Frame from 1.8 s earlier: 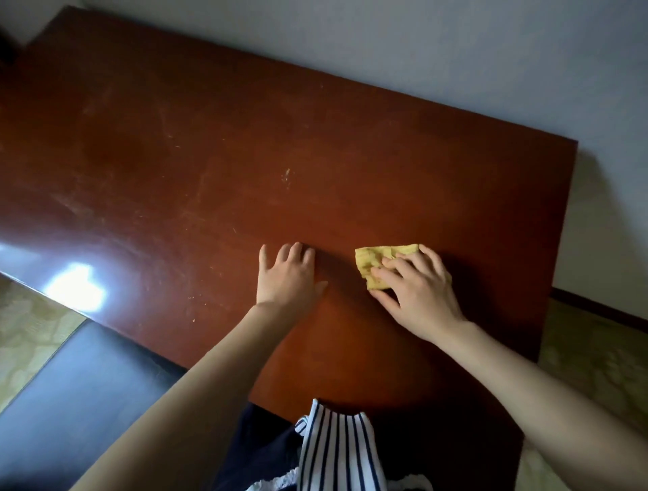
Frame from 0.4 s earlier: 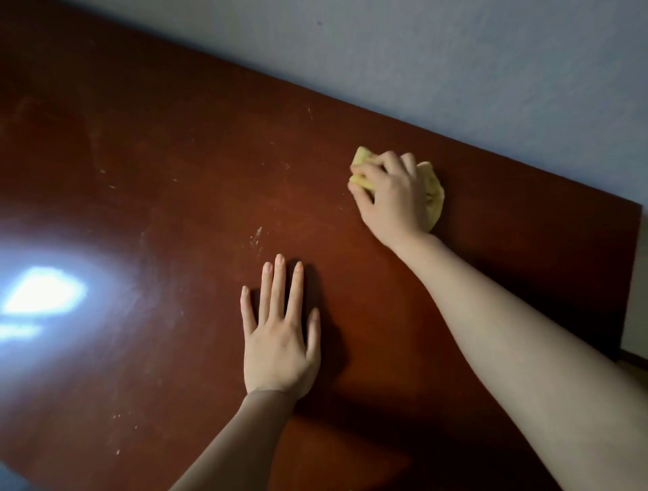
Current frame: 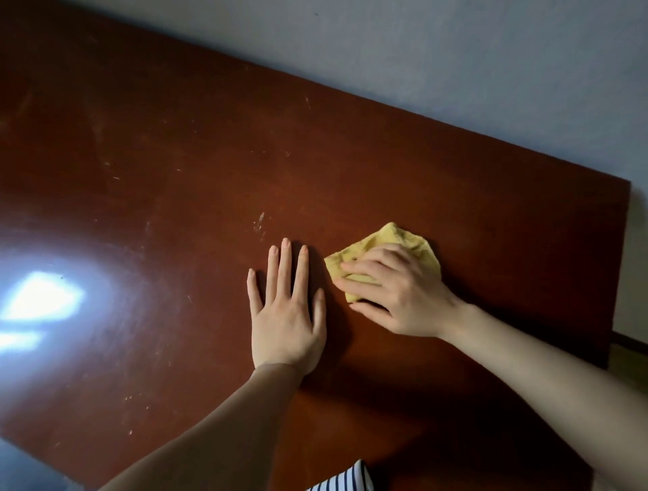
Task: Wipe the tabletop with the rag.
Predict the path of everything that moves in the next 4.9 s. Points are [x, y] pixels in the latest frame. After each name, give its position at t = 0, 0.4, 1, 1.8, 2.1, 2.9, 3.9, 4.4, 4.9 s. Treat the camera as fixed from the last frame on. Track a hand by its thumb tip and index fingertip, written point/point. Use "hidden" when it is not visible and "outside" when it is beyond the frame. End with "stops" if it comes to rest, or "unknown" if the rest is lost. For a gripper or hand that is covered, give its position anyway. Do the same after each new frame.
yellow rag: [385, 259] [368, 248] [372, 139] [444, 227] [495, 157] [426, 294] [475, 193] [381, 256] [344, 123]
right hand: [350, 295]/[337, 272] [349, 302]/[319, 267] [341, 141]/[333, 118] [443, 245]/[428, 221] [483, 160]/[479, 138] [395, 303]/[381, 279] [446, 201]/[436, 171] [367, 274]/[341, 257] [325, 131]/[307, 110]

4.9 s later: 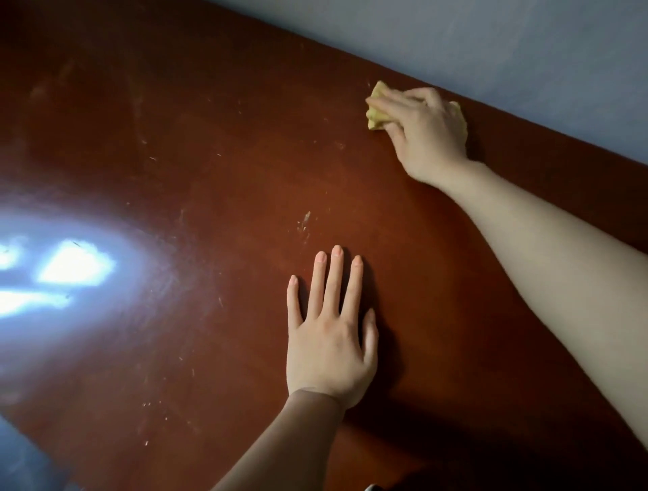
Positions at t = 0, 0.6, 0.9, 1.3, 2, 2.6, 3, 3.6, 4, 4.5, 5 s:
yellow rag: [410, 113] [357, 182] [416, 198] [425, 120] [356, 210] [469, 103] [470, 145] [453, 339] [330, 426] [311, 219] [327, 352]
left hand: [368, 307]/[355, 259] [369, 308]/[355, 259] [369, 308]/[356, 258] [372, 308]/[357, 257] [369, 308]/[355, 259] [367, 309]/[355, 259] [367, 305]/[355, 255] [362, 324]/[360, 267] [220, 392]/[233, 347] [206, 398]/[226, 348] [238, 418]/[247, 360]
right hand: [387, 122]/[368, 95] [338, 205]/[306, 188] [414, 220]/[379, 200] [403, 120]/[382, 95] [342, 235]/[307, 227] [458, 108]/[446, 83] [441, 150]/[424, 123] [416, 347]/[403, 313] [303, 447]/[277, 423] [302, 230]/[283, 202] [300, 373]/[273, 351]

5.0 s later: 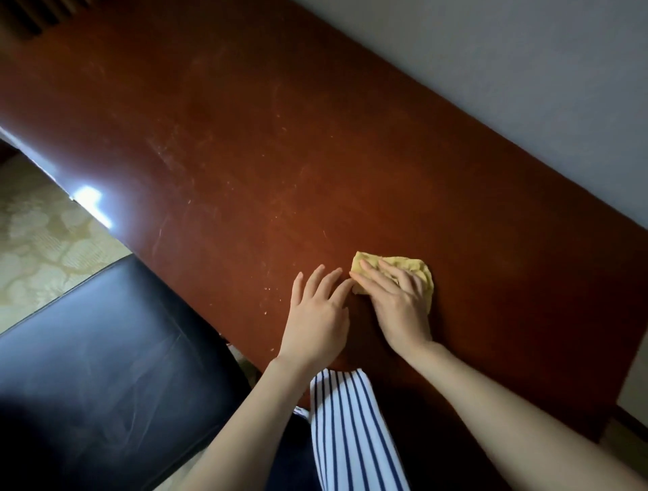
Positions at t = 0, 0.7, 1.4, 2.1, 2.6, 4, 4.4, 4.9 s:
yellow rag: [395, 277] [362, 413] [247, 323] [264, 306] [336, 328] [280, 349] [238, 302] [179, 258]
left hand: [341, 301]/[350, 268] [254, 370]/[224, 330] [185, 380]/[163, 340] [224, 336]/[164, 294] [246, 347]/[171, 287] [235, 334]/[174, 285] [187, 339]/[155, 305] [181, 352]/[147, 322]
right hand: [372, 291]/[358, 272] [345, 438]/[317, 428] [236, 345]/[204, 331] [259, 332]/[225, 322] [335, 346]/[300, 327] [269, 367]/[240, 361] [230, 323]/[206, 323] [166, 279]/[140, 276]

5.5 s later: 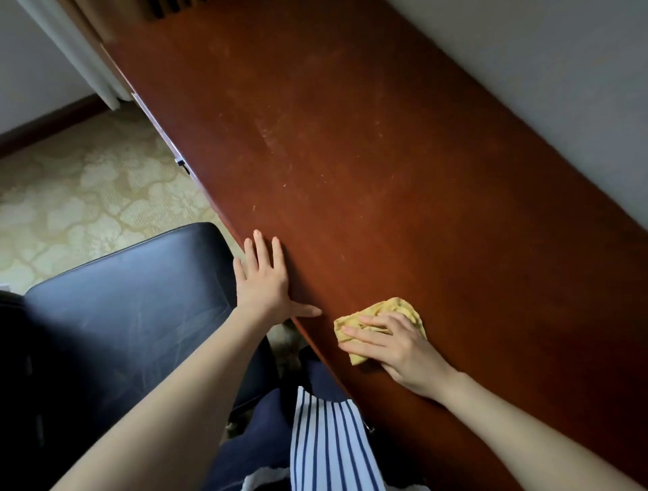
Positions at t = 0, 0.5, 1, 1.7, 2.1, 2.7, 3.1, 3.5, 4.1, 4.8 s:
yellow rag: [379, 326] [399, 216] [366, 213] [396, 347] [460, 285] [375, 272] [382, 343] [454, 277] [477, 150] [445, 206]
left hand: [322, 312]/[270, 235] [325, 316]/[272, 235] [323, 315]/[272, 235] [313, 321]/[274, 235] [315, 322]/[274, 236] [314, 320]/[275, 234] [313, 319]/[276, 233] [342, 245]/[319, 220] [385, 202]/[374, 175] [384, 204]/[378, 172]
right hand: [375, 350]/[342, 342] [399, 228]/[378, 210] [347, 215]/[333, 197] [387, 362]/[360, 352] [461, 300]/[442, 274] [351, 279]/[336, 259] [369, 360]/[344, 354] [457, 289]/[437, 271] [471, 150]/[473, 132] [433, 218]/[414, 211]

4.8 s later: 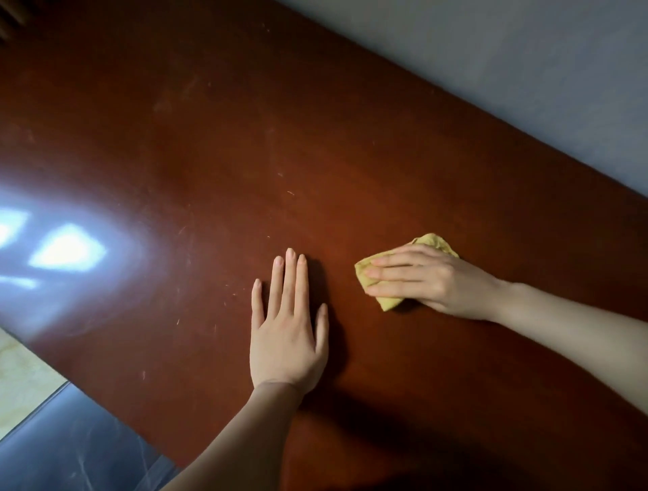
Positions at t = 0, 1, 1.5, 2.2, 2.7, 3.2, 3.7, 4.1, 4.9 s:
yellow rag: [403, 267] [341, 143] [390, 222] [346, 105] [307, 201] [432, 178] [348, 123] [289, 205] [485, 135]
right hand: [392, 290]/[365, 285] [313, 142]/[298, 117] [385, 240]/[356, 234] [319, 96]/[308, 74] [293, 222]/[263, 209] [437, 195]/[411, 166] [326, 122]/[312, 95] [278, 224]/[245, 216] [472, 129]/[466, 103]

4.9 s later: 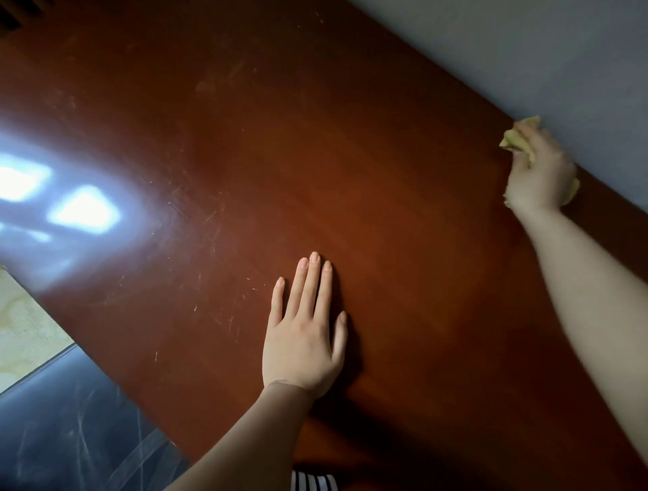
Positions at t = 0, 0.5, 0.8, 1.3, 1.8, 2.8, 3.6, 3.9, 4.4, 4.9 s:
yellow rag: [535, 160] [444, 256] [397, 335] [313, 366] [330, 215] outside outside hidden outside outside
left hand: [341, 308]/[323, 261] [353, 312]/[328, 259] [349, 370]/[317, 292] [266, 486]/[142, 408] [259, 484]/[154, 399] outside/[211, 474] unknown
right hand: [522, 153]/[519, 124] [422, 263]/[408, 232] [372, 343]/[349, 317] [311, 383]/[278, 396] [312, 211]/[297, 183] outside unknown

